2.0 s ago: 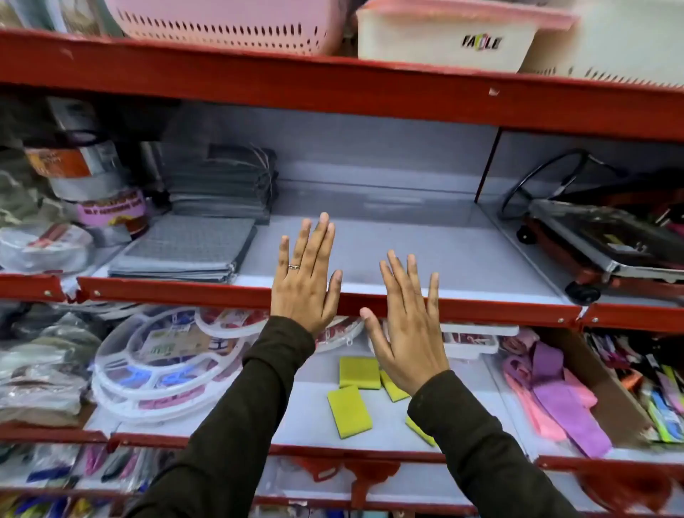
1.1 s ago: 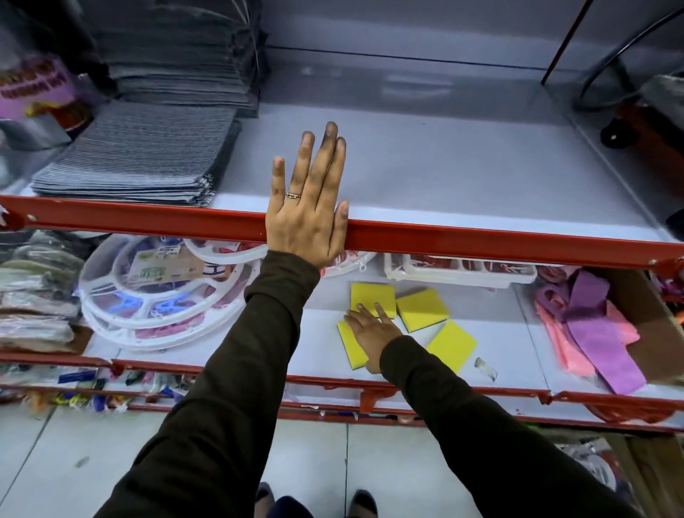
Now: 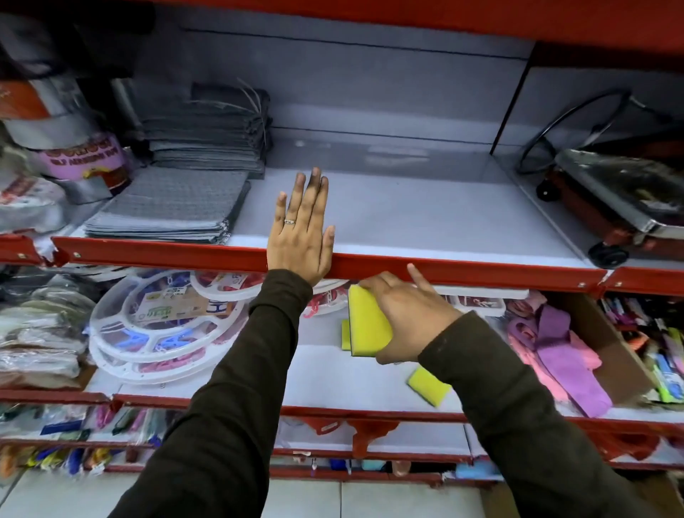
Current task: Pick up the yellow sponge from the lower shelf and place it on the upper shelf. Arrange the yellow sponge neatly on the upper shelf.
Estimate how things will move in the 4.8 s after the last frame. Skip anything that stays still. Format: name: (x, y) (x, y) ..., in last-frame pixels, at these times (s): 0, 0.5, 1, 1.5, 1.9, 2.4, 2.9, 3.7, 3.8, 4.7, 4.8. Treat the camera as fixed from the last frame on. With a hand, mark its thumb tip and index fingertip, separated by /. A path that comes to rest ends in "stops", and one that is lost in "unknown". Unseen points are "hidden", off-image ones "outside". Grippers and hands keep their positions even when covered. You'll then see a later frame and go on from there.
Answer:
yellow sponge: (370, 320) (371, 227) (365, 235) stops
yellow sponge: (347, 335) (347, 335) (347, 335) (347, 335) (359, 334) (360, 344) (361, 351) (379, 351) (388, 327) (411, 237) (412, 238)
right hand: (376, 351)/(360, 278) (368, 252)/(364, 201) (374, 247)/(367, 191) (392, 345)/(372, 314) (381, 335)/(347, 315) (366, 347)/(340, 330) (380, 370)/(355, 328) (389, 378)/(375, 311) (401, 364)/(383, 288) (419, 252)/(415, 201) (424, 257)/(418, 210)

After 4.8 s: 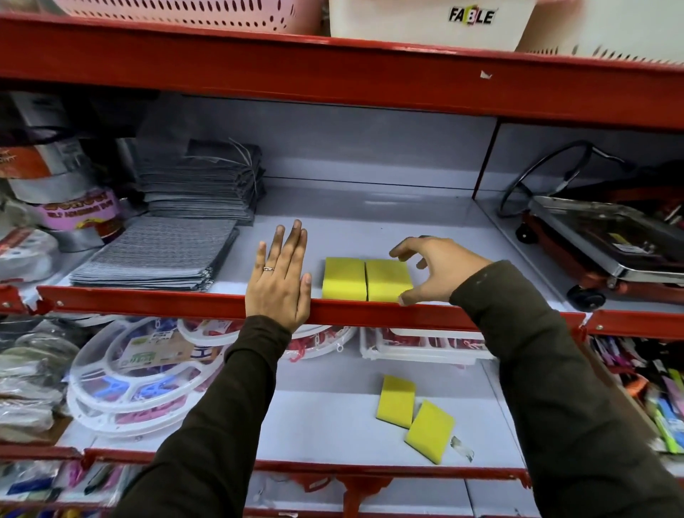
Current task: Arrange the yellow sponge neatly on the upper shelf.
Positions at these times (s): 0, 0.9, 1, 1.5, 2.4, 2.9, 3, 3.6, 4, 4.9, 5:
yellow sponge: (397, 401) (393, 398) (392, 397) (392, 380) (435, 280) stops
yellow sponge: (430, 431) (430, 431) (430, 431) (430, 431) (430, 431) (430, 431) (430, 431) (425, 426) (426, 404) (503, 275) (490, 278)
right hand: (398, 302)/(392, 255) (394, 425)/(397, 369) (396, 423)/(395, 370) (397, 412)/(391, 353) (440, 299)/(424, 247) (444, 314)/(431, 274) (450, 347)/(435, 312) (415, 459)/(428, 404) (431, 444)/(418, 369) (513, 310)/(484, 248) (507, 309)/(473, 250)

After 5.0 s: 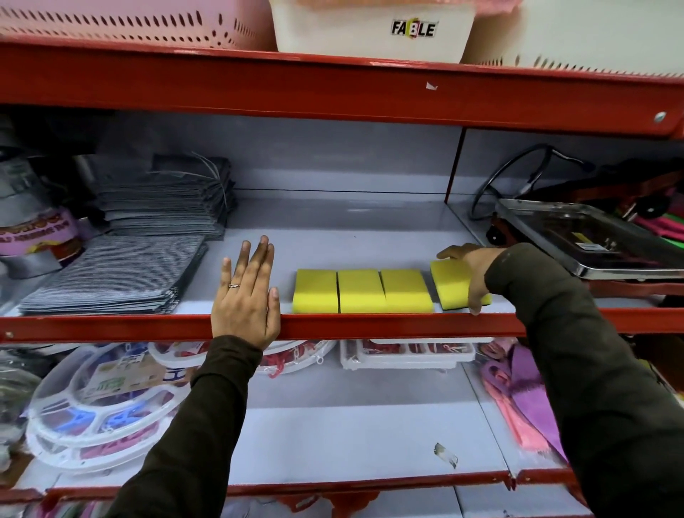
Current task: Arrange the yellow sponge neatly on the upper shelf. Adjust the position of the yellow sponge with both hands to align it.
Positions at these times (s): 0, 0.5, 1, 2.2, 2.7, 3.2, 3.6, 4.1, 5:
yellow sponge: (458, 283) (445, 293) (449, 296) (456, 300) (453, 296) (450, 298) (453, 298) (451, 295) (451, 302)
left hand: (271, 286)/(262, 245) (271, 287)/(263, 246) (320, 310)/(310, 276) (361, 337)/(344, 287) (442, 349)/(417, 298) (434, 349)/(414, 301) (407, 328)/(376, 286) (396, 330)/(361, 288) (377, 323)/(363, 296)
right hand: (477, 313)/(443, 255) (464, 312)/(437, 274) (396, 333)/(378, 291) (397, 337)/(384, 281) (448, 350)/(444, 293) (442, 354)/(437, 299) (432, 333)/(421, 292) (430, 332)/(412, 311) (422, 336)/(412, 315)

